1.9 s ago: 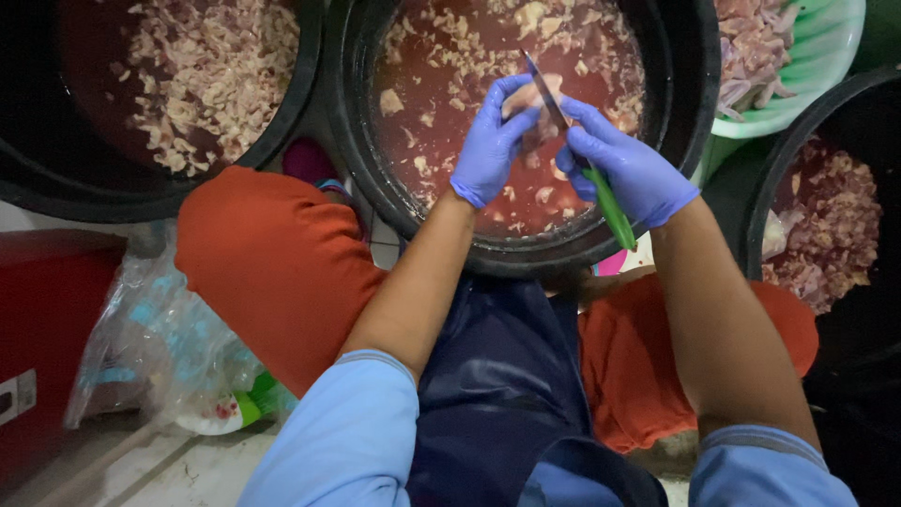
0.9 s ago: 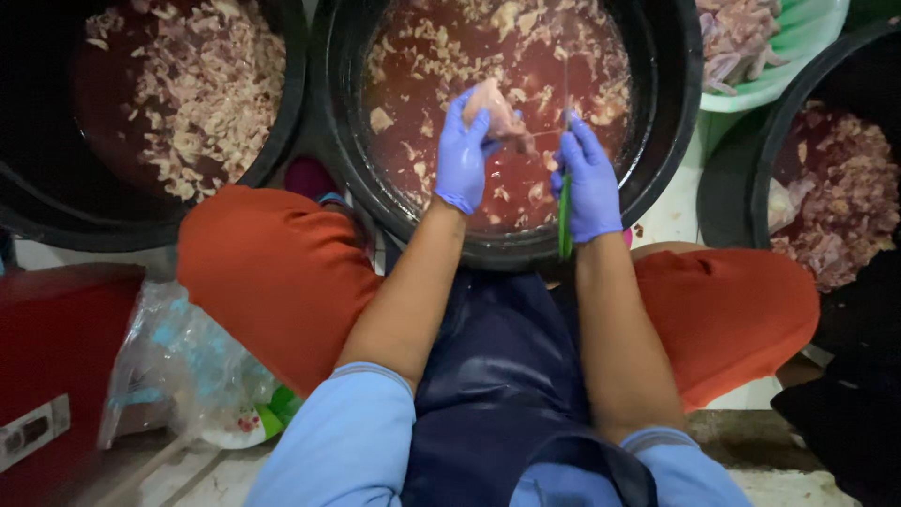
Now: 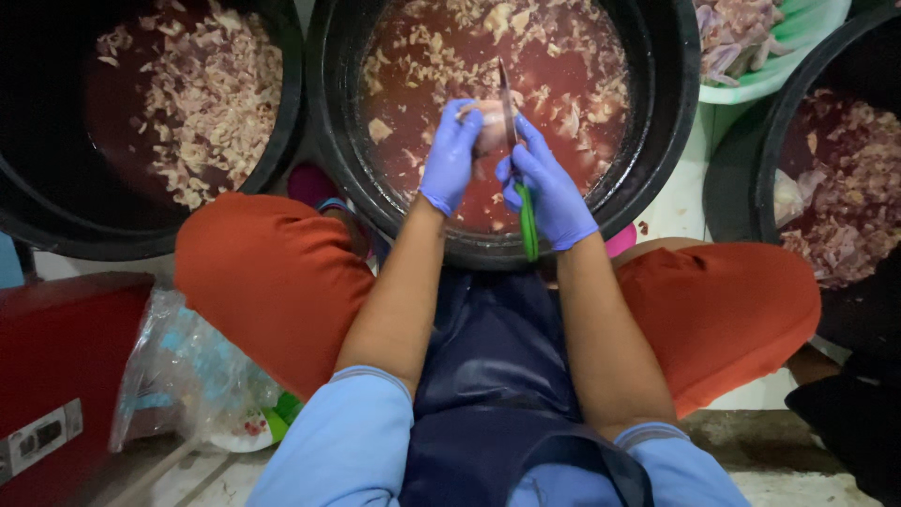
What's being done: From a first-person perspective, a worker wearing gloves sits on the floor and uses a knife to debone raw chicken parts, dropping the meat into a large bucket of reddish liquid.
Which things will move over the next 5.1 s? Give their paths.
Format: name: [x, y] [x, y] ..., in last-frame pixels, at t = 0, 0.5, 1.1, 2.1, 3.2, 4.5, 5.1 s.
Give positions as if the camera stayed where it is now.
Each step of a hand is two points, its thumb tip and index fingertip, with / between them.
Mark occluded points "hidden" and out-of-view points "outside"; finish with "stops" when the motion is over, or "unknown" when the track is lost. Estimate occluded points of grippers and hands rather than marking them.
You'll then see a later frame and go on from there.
green-handled knife: [517, 166] [526, 172] [517, 192] [537, 173] [542, 163] [518, 170] [531, 160]
raw chicken piece: [491, 125] [507, 125] [471, 145] [487, 146] [489, 150] [481, 126] [487, 134]
left hand: [479, 113]/[482, 104] [473, 124]/[489, 154] [477, 162]/[488, 119] [504, 154]/[505, 122] [481, 167]/[488, 119] [484, 120]/[479, 115] [466, 120]/[451, 97]
right hand: [516, 154]/[513, 127] [514, 159]/[521, 130] [504, 189]/[495, 160] [541, 151]/[535, 139] [556, 141]/[514, 162] [523, 157]/[511, 153] [534, 151]/[528, 136]

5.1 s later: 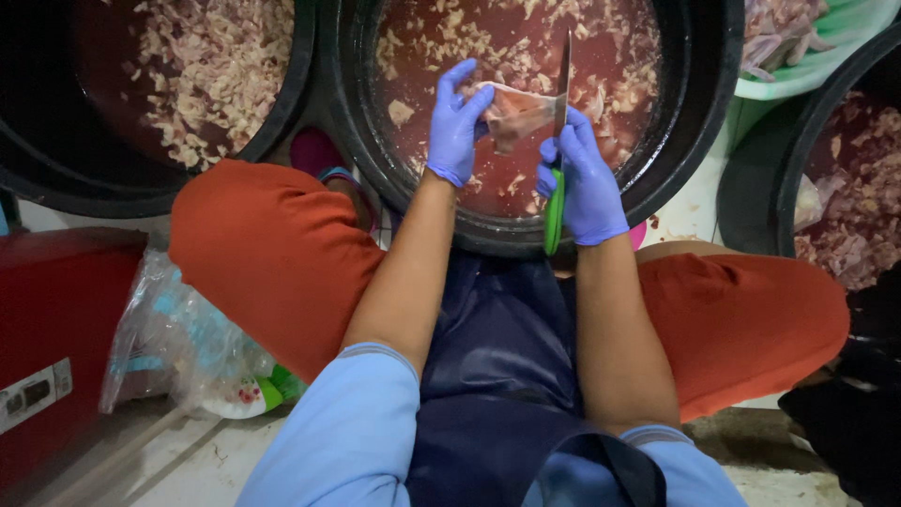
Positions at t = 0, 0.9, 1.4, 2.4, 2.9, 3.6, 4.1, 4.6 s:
green-handled knife: [559, 146] [539, 168] [567, 156] [522, 161] [556, 162] [516, 161] [561, 165] [516, 164]
raw chicken piece: [512, 114] [525, 123] [508, 121] [491, 117] [484, 112] [490, 124] [490, 123] [504, 119]
left hand: [491, 97]/[476, 70] [527, 125]/[520, 125] [503, 125]/[509, 116] [479, 112]/[486, 91] [465, 106]/[466, 88] [483, 123]/[495, 109] [489, 116]/[496, 99] [500, 132]/[519, 100]
right hand: [564, 138]/[558, 121] [533, 148]/[540, 113] [568, 132]/[573, 105] [523, 145]/[509, 125] [573, 138]/[566, 125] [511, 155]/[510, 115] [577, 145]/[578, 136] [511, 154]/[536, 100]

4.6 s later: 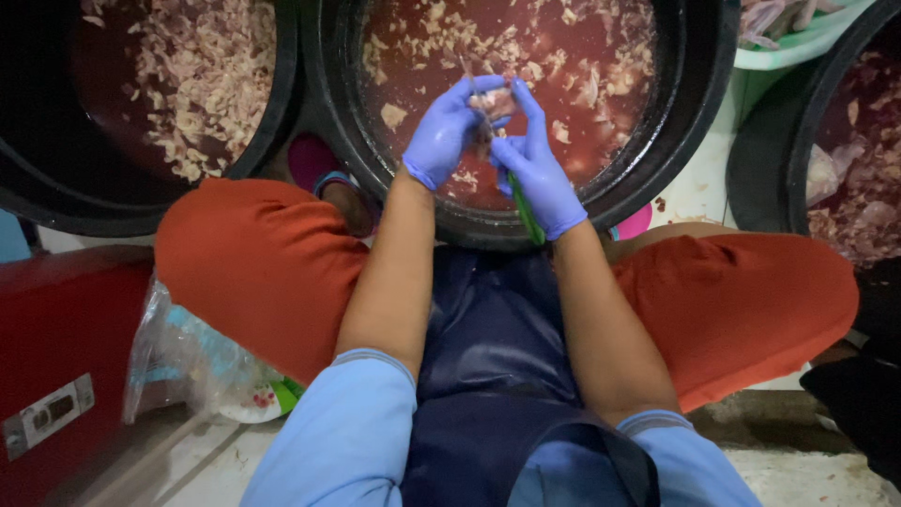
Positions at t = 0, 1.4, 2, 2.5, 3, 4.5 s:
green-handled knife: [503, 158] [511, 155] [546, 143] [548, 141] [555, 140] [540, 140]
right hand: [495, 149]/[519, 91] [507, 139]/[506, 105] [556, 120]/[562, 100] [559, 122]/[565, 105] [567, 116]/[576, 99] [544, 124]/[542, 103]

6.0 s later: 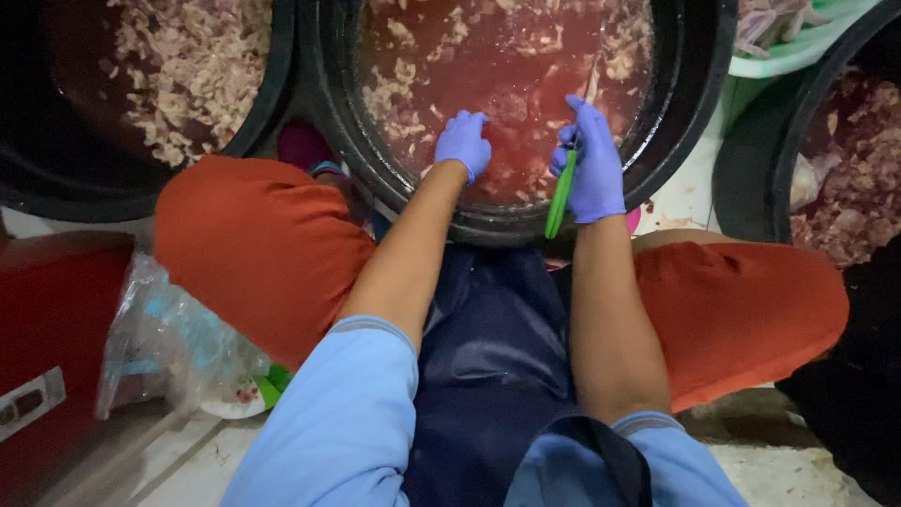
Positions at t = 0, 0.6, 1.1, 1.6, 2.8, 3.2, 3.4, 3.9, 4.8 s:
green-handled knife: [576, 141] [578, 132] [543, 142] [509, 141] [519, 140] [522, 140] [523, 137] [520, 140] [516, 140]
raw chicken wing: hidden hidden [493, 95] [457, 70] [486, 102] [494, 110] [485, 98] [484, 103] [485, 121]
left hand: [489, 146]/[493, 126] [481, 143]/[472, 151] [514, 102]/[506, 87] [475, 74]/[477, 75] [502, 104]/[497, 102] [498, 103]/[500, 97] [497, 112]/[495, 104] [495, 109]/[496, 103] [514, 125]/[508, 115]
right hand: [585, 114]/[573, 107] [591, 110]/[578, 100] [541, 119]/[537, 102] [509, 162]/[504, 105] [502, 159]/[504, 107] [505, 154]/[508, 111] [508, 152]/[505, 109] [504, 155]/[502, 116] [517, 152]/[513, 120]

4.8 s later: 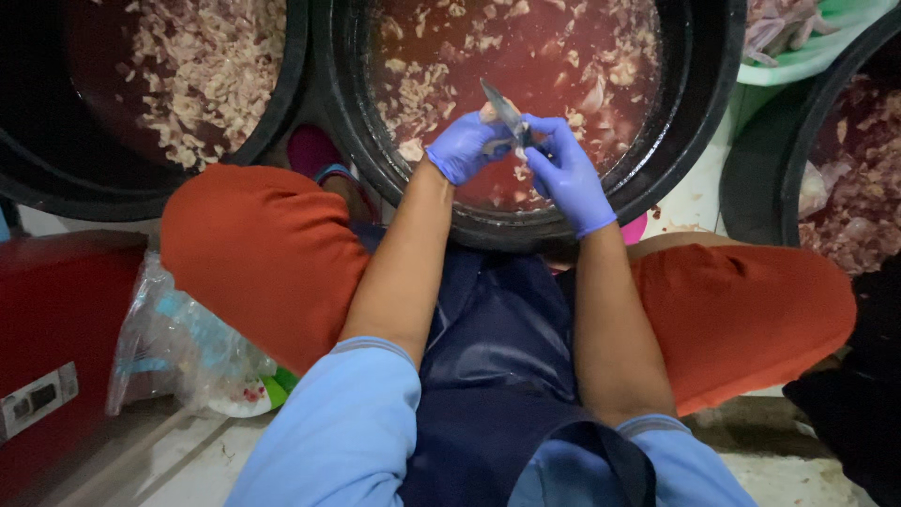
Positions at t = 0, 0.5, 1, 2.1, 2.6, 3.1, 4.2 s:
green-handled knife: [529, 145] [552, 159] [561, 153] [767, 55] [893, 110] [858, 118] [676, 137]
raw chicken wing: [498, 127] [517, 146] [514, 122] [691, 54] hidden hidden hidden
left hand: [527, 131]/[521, 121] [541, 160]/[534, 157] [531, 120]/[522, 103] [487, 135]/[489, 119] [492, 203]/[499, 175] [502, 191]/[507, 166] [545, 138]/[562, 101]
right hand: [530, 157]/[527, 126] [547, 136]/[550, 135] [535, 146]/[537, 149] [765, 75]/[753, 75] outside [846, 63]/[837, 30] [633, 97]/[613, 80]

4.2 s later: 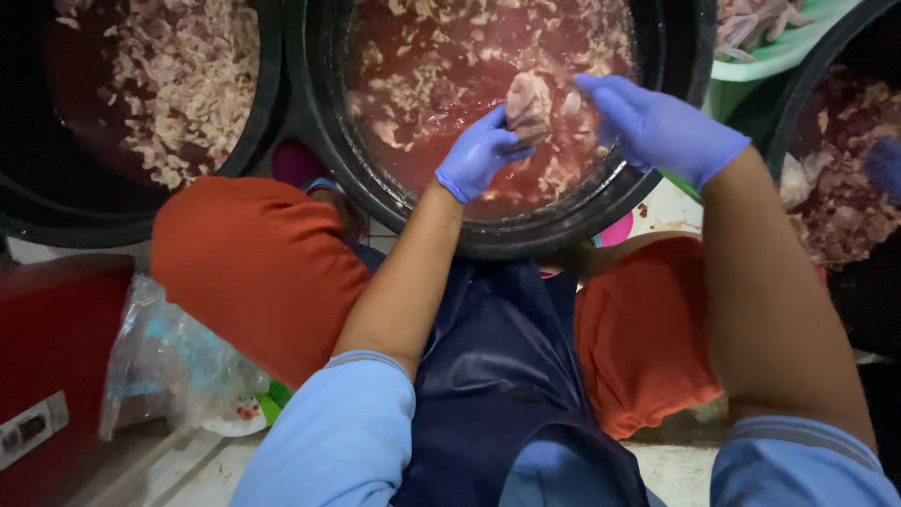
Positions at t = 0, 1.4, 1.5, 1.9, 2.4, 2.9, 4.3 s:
green-handled knife: [641, 146] [549, 105] [551, 96] [621, 9] [663, 60] [543, 91] [623, 39]
raw chicken thigh piece: [528, 107] [538, 75] [540, 72] [548, 94] [523, 104] [514, 108] [508, 97]
left hand: [519, 149]/[534, 112] [533, 125]/[542, 112] [535, 120]/[547, 109] [543, 126]/[534, 126] [525, 133]/[518, 130] [511, 124]/[509, 127] [502, 123]/[499, 124]
right hand: [594, 110]/[577, 93] [539, 123]/[536, 88] [542, 112]/[540, 78] [595, 44]/[595, 22] [628, 8]/[636, 16] [528, 108]/[511, 79] outside/[605, 6]

